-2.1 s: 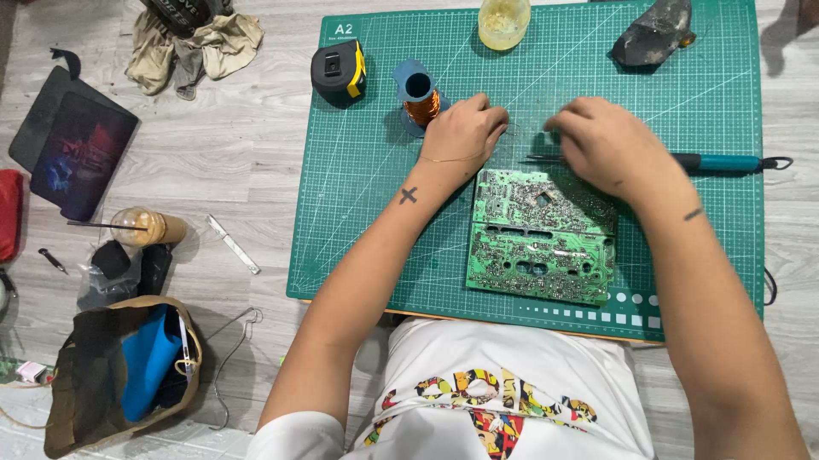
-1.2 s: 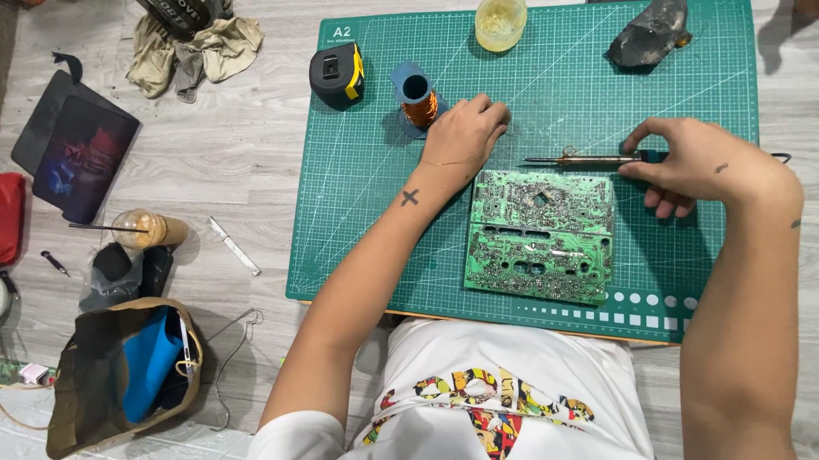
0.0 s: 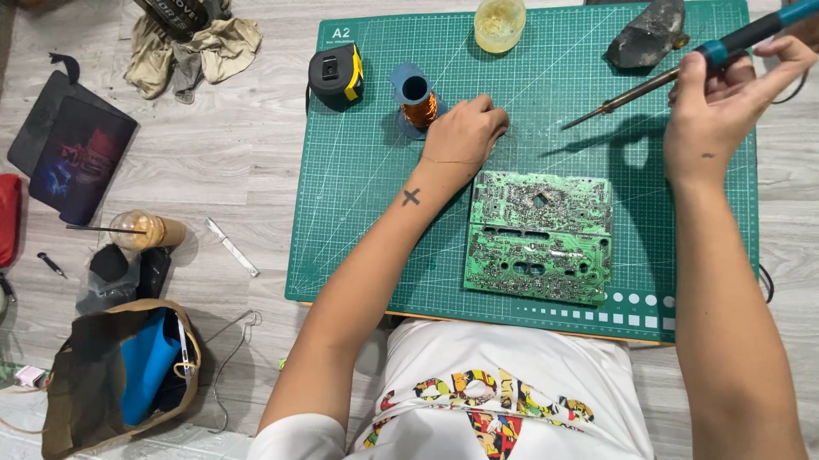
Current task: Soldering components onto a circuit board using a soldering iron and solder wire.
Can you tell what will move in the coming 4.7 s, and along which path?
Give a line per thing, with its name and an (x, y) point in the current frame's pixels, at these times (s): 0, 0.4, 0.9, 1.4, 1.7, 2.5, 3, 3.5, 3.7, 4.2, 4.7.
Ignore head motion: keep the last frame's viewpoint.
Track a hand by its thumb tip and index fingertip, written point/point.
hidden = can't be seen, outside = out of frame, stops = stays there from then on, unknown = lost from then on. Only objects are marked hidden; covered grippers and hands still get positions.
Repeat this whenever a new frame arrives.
teal and black soldering iron: (710, 55) (684, 81) (658, 101) stops
right hand: (698, 56)/(761, 43) (641, 77)/(658, 61) (613, 97)/(620, 99) (610, 101)/(620, 100) (606, 102)/(616, 100) (608, 99)/(619, 100) stops

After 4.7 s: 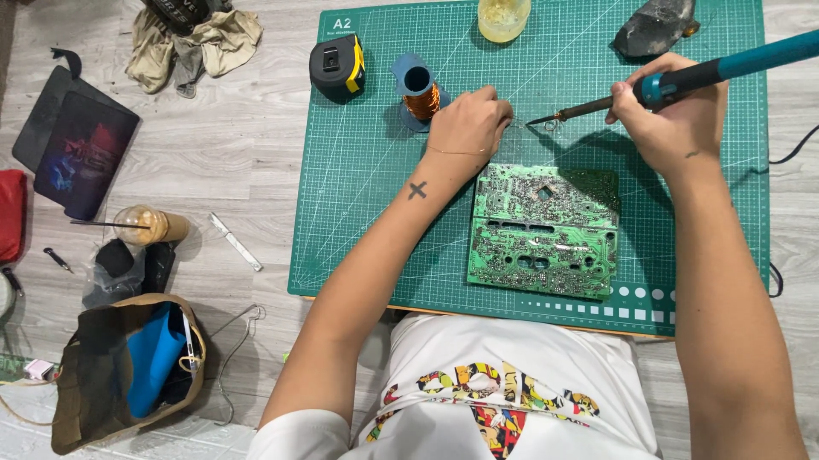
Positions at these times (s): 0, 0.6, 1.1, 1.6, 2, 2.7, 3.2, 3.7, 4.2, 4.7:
teal and black soldering iron: (660, 87) (661, 87) (661, 86) (663, 85) (688, 80) (665, 87) (663, 84) (661, 89) stops
right hand: (615, 86)/(628, 85) (615, 86)/(628, 85) (616, 84)/(629, 83) (616, 84)/(632, 80) (646, 75)/(662, 75) (618, 81)/(632, 83) (615, 78)/(630, 84) (613, 85)/(627, 90) stops

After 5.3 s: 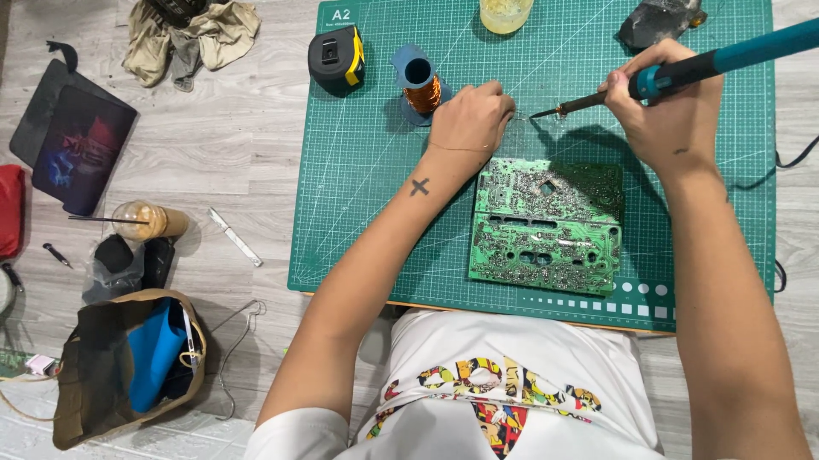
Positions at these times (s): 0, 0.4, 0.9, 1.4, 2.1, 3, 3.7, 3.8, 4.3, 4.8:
teal and black soldering iron: (657, 80) (658, 80) (656, 80) (655, 81) (653, 83) (674, 70) (663, 61) (657, 62) (663, 62) (671, 64)
left hand: (505, 109)/(503, 110) (506, 108)/(503, 109) (505, 107)/(504, 109) (505, 108)/(505, 109) (504, 108)/(503, 110) (501, 110)/(500, 109) (512, 98)/(511, 89) (513, 95)/(516, 84) (517, 98)/(519, 86) (533, 132)/(535, 126)
right hand: (610, 75)/(622, 79) (610, 73)/(624, 77) (609, 74)/(624, 77) (611, 75)/(627, 78) (608, 74)/(624, 77) (622, 67)/(631, 65) (645, 60)/(641, 53) (643, 63)/(633, 64) (675, 43)/(659, 47) (659, 57)/(669, 45)

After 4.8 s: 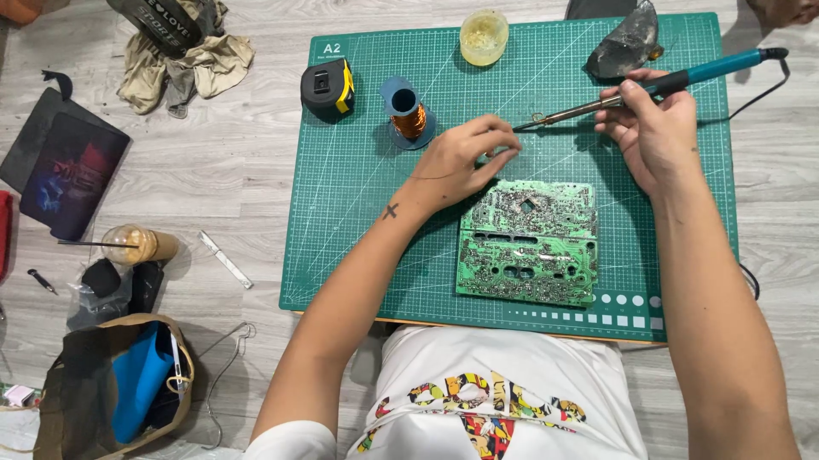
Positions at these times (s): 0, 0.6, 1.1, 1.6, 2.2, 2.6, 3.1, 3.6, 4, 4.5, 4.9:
teal and black soldering iron: (639, 92) (631, 97) (630, 100) (625, 100) stops
left hand: (512, 154)/(515, 149) (513, 164)/(513, 164) (506, 171)/(517, 162) (516, 176)/(516, 171) (508, 175)/(528, 169) (511, 181)/(527, 174) (514, 182)/(517, 176) stops
right hand: (627, 86)/(636, 75) (621, 88)/(620, 84) (618, 92)/(616, 86) (616, 90)/(616, 86) (612, 95)/(614, 88) (615, 94)/(616, 88) (616, 93)/(616, 89) (613, 92)/(613, 89) stops

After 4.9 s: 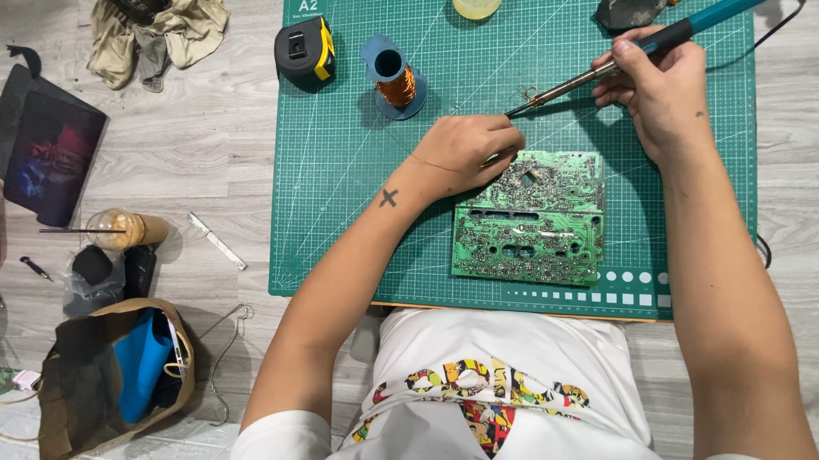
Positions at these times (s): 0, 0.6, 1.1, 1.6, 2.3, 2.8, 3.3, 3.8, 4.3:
teal and black soldering iron: (632, 55) (632, 55) (660, 62) (655, 64) (654, 63) (653, 63) (655, 60) (665, 52) (636, 53)
left hand: (508, 151)/(514, 145) (509, 152)/(515, 145) (511, 151)/(514, 145) (511, 149)/(515, 145) (511, 146)/(515, 140) (513, 149)/(515, 145) (519, 150)/(521, 146) (519, 139)/(523, 137) (512, 127)/(517, 117)
right hand: (618, 47)/(619, 41) (616, 46)/(617, 40) (671, 26)/(670, 29) (659, 35)/(660, 32) (655, 35)/(658, 30) (656, 37)/(656, 31) (659, 32)/(658, 29) (675, 22)/(676, 15) (639, 41)/(644, 34)

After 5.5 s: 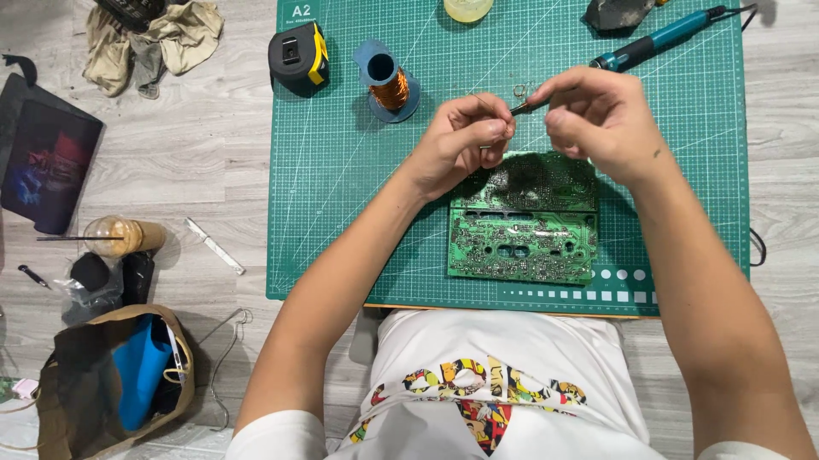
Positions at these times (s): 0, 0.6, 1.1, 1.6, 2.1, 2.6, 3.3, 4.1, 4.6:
thin wire strand: hidden (521, 124) (520, 130) (521, 123) (518, 124) (513, 122) (511, 130) (503, 122) hidden
right hand: (549, 122)/(538, 99) (533, 132)/(532, 122) (531, 134)/(533, 124) (537, 127)/(541, 113) (534, 131)/(532, 123) (524, 128)/(519, 114) (515, 129)/(518, 130) (516, 143)/(523, 126) (615, 64)/(609, 35)

